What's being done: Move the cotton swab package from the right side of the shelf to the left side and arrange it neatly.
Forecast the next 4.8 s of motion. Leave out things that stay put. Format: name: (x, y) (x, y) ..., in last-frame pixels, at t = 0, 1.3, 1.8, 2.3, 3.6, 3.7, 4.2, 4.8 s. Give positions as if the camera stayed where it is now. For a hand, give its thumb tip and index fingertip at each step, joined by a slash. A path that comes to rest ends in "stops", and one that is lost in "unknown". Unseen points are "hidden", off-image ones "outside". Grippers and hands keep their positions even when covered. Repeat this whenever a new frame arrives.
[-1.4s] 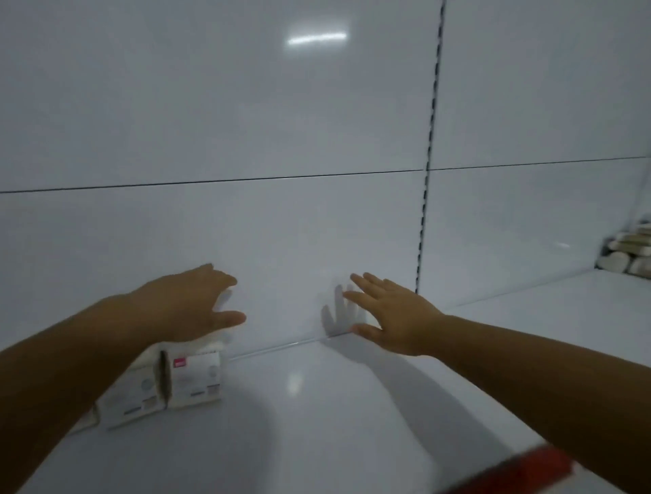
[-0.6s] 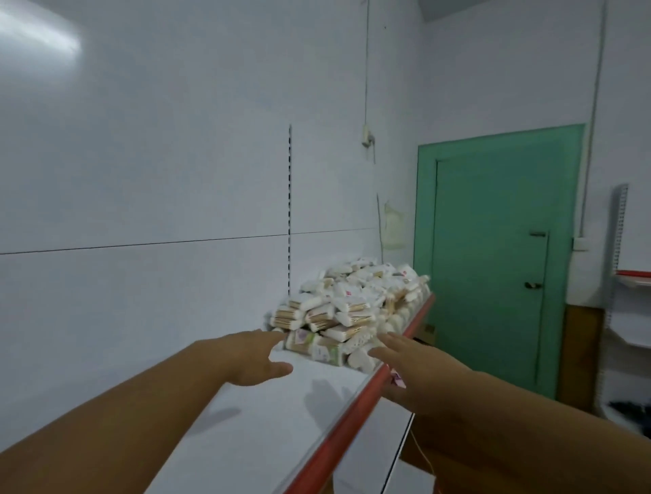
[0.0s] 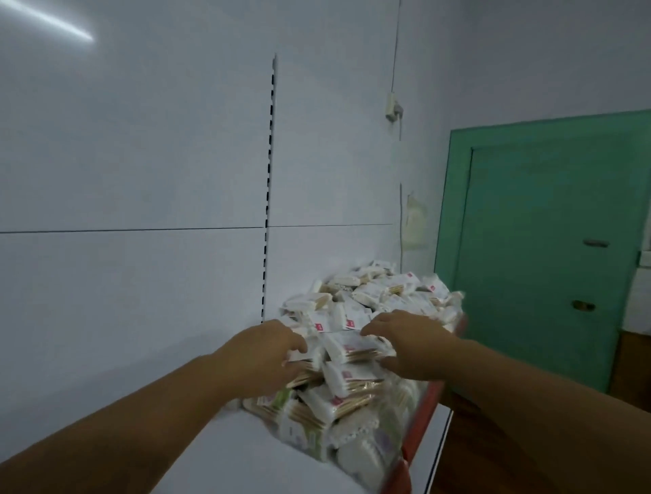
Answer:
white cotton swab pack with red logo: (303, 351) (305, 278) (219, 293) (92, 407) hidden hidden hidden hidden
white cotton swab pack with red logo: (356, 346) (354, 270) (227, 310) (137, 418) hidden hidden hidden hidden
white cotton swab pack with red logo: hidden hidden (356, 304) (414, 294) hidden hidden hidden hidden
left hand: (308, 360)/(309, 347) (297, 258)/(308, 280) (237, 306)/(229, 309) (157, 395)/(136, 403) unknown
right hand: (376, 355)/(355, 328) (345, 269)/(348, 245) (281, 343)/(264, 316) (244, 385)/(217, 361) unknown

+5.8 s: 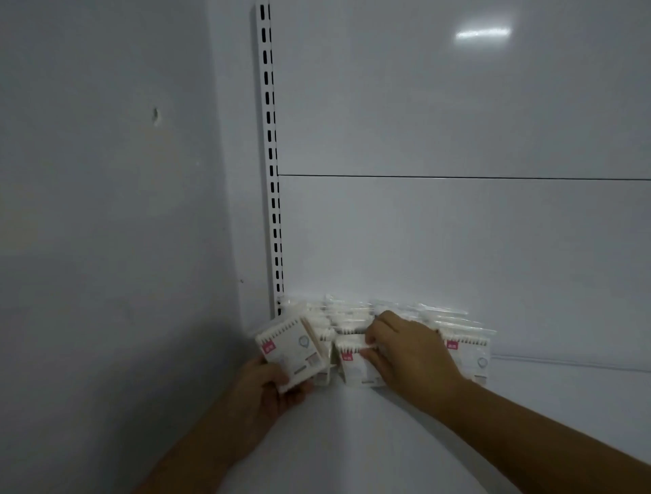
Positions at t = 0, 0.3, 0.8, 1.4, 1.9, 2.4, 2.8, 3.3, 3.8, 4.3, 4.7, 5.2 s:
white cotton swab pack with red logo: (292, 351) (298, 352) (418, 362) (402, 362) stops
left hand: (288, 384)/(302, 354) (305, 381)/(314, 367) (378, 376)/(373, 311) (355, 393)/(341, 331) (388, 347)/(365, 318) outside unknown
right hand: (365, 360)/(372, 348) (357, 342)/(357, 303) (414, 373)/(417, 333) (399, 362)/(396, 311) (552, 385)/(532, 328) unknown

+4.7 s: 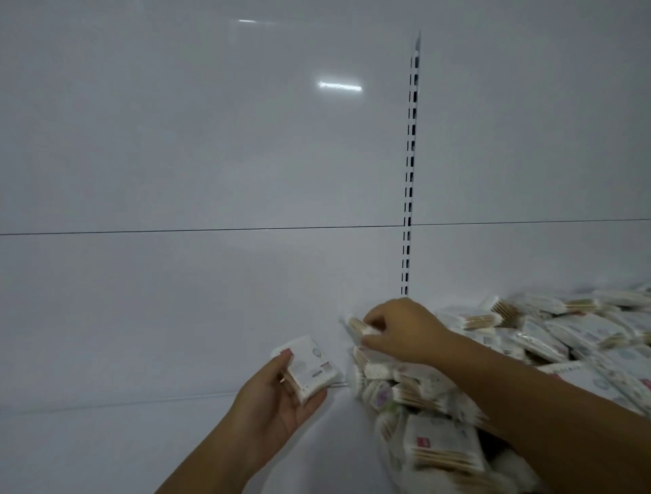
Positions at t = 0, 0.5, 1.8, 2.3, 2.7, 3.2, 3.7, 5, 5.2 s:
white cotton swab pack with red logo: (306, 368) (317, 354) outside hidden outside outside outside hidden hidden
white cotton swab pack with red logo: (363, 330) (349, 357) outside outside outside outside outside hidden hidden
white cotton swab pack with red logo: hidden (427, 377) outside outside outside outside outside hidden hidden
left hand: (296, 351)/(314, 353) (348, 358)/(355, 347) outside unknown
right hand: (365, 335)/(378, 336) (451, 387)/(419, 360) unknown

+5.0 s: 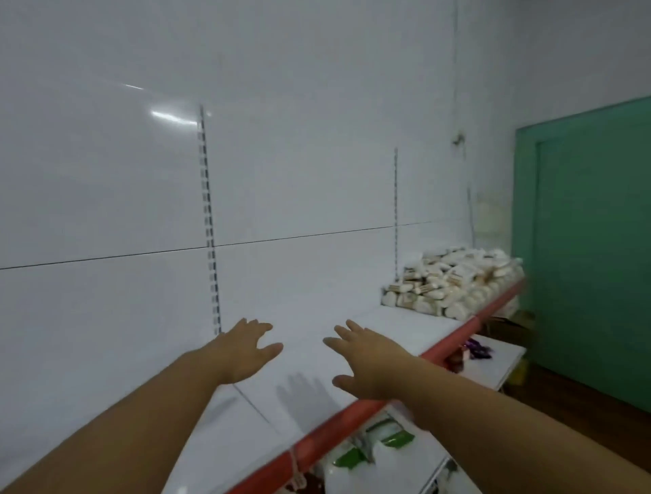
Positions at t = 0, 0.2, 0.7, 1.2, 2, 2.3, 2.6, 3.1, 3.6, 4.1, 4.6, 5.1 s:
white cotton swab pack with red logo: hidden hidden hidden hidden (455, 254) (437, 251) (441, 238) (422, 241) (432, 235) (409, 255) (407, 273) (383, 343)
white cotton swab pack with red logo: hidden hidden hidden hidden hidden (450, 260) (450, 260) (449, 260) (441, 234) (419, 253) hidden hidden
white cotton swab pack with red logo: hidden hidden hidden hidden hidden hidden hidden hidden hidden (415, 257) (408, 272) (382, 346)
left hand: (281, 343)/(272, 320) (377, 337)/(365, 314) (443, 291)/(436, 279) (466, 276)/(459, 266) (448, 252)/(438, 247) (440, 248)/(435, 246) (431, 232)/(429, 237) (425, 242)/(423, 243) (441, 234)/(433, 236) (419, 251)/(411, 256) (420, 263)/(407, 269) (410, 327)/(382, 333)
right hand: (330, 374)/(321, 329) (434, 371)/(422, 331) (497, 316)/(483, 292) (503, 291)/(491, 275) (461, 250)/(455, 246) (442, 250)/(434, 242) (446, 239)/(441, 236) (454, 260)/(440, 255) (440, 239)/(432, 227) (429, 251)/(422, 253) (429, 264)/(429, 261) (406, 327)/(390, 318)

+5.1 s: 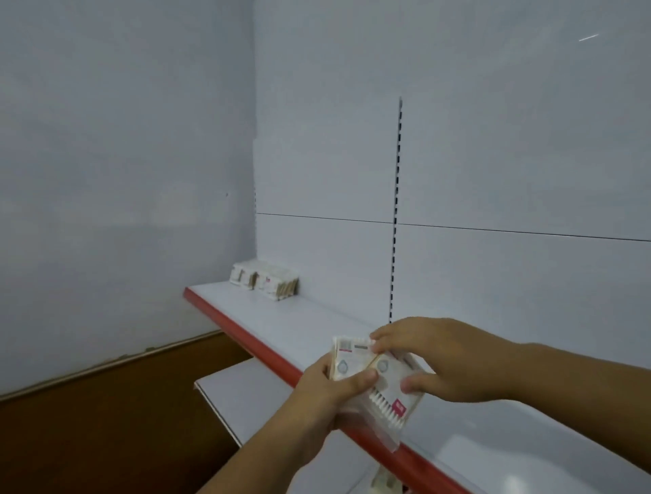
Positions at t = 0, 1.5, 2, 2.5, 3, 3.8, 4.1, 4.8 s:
white cotton swab pack with red logo: (351, 362) (217, 269) (247, 282) (249, 283) (248, 284) (232, 272) (238, 280) hidden
white cotton swab pack with red logo: hidden (227, 265) (267, 276) (267, 290) (267, 290) (267, 290) (267, 290) hidden
white cotton swab pack with red logo: (395, 389) (263, 286) (263, 287) (263, 287) (263, 287) (263, 287) (263, 287) hidden
left hand: (383, 379)/(373, 360) (208, 274)/(222, 269) (241, 283)/(252, 280) (242, 282)/(251, 283) (239, 283)/(251, 279) (233, 262)/(235, 258) (240, 272)/(248, 266) (311, 276)/(335, 268)
right hand: (394, 381)/(362, 341) (256, 268)/(266, 262) (273, 274)/(271, 264) (268, 287)/(278, 279) (288, 281)/(283, 278) (301, 278)/(300, 289) (282, 262)/(296, 264) (303, 299)/(326, 282)

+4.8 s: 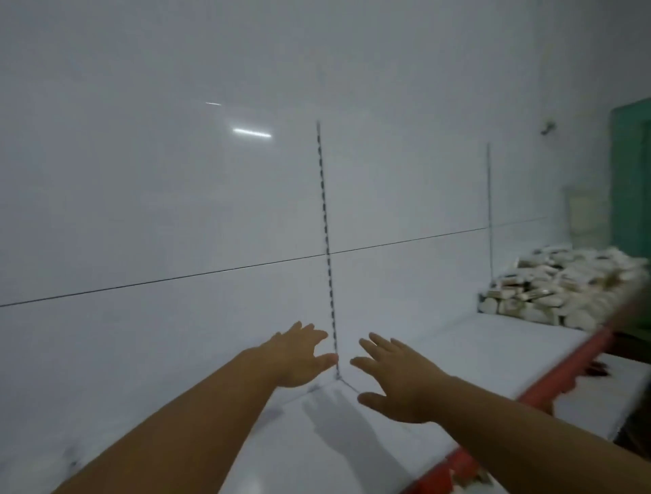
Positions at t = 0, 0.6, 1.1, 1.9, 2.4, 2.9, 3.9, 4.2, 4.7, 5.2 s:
white cotton swab pack with red logo: hidden hidden hidden hidden (551, 251) (534, 238) (529, 242) (542, 241) (571, 272) (604, 363)
white cotton swab pack with red logo: hidden hidden hidden hidden (566, 256) (556, 254) (534, 251) (545, 252) (568, 280) (590, 359)
white cotton swab pack with red logo: hidden hidden hidden hidden hidden hidden (542, 252) (542, 256) (581, 260) (577, 337)
left hand: (337, 350)/(326, 327) (528, 311)/(507, 297) (569, 276)/(556, 267) (559, 258)/(546, 251) (554, 248)/(551, 247) (536, 236)/(534, 237) (542, 249)/(522, 247) (553, 250)/(534, 246) (577, 275)/(555, 268) (601, 355)/(557, 352)
right hand: (354, 389)/(347, 347) (617, 350)/(594, 317) (623, 291)/(610, 276) (625, 241)/(614, 237) (572, 256)/(560, 252) (549, 235)/(542, 234) (546, 256)/(535, 252) (546, 260)/(539, 253) (596, 264)/(567, 254) (592, 334)/(557, 324)

